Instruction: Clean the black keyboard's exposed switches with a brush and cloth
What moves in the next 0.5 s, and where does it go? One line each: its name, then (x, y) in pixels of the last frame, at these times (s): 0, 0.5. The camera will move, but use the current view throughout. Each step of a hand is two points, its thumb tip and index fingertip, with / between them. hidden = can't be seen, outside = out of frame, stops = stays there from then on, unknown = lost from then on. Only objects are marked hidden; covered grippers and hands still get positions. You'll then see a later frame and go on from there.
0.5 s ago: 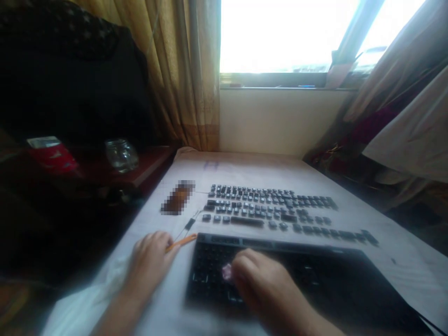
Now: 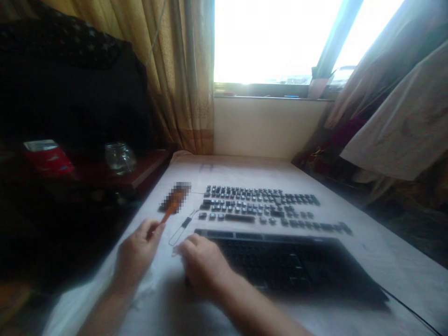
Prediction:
orange-handled brush: (167, 215) (220, 247)
left hand: (159, 226)/(157, 229) (199, 259)/(201, 254)
right hand: (182, 257)/(175, 255) (209, 251)/(205, 258)

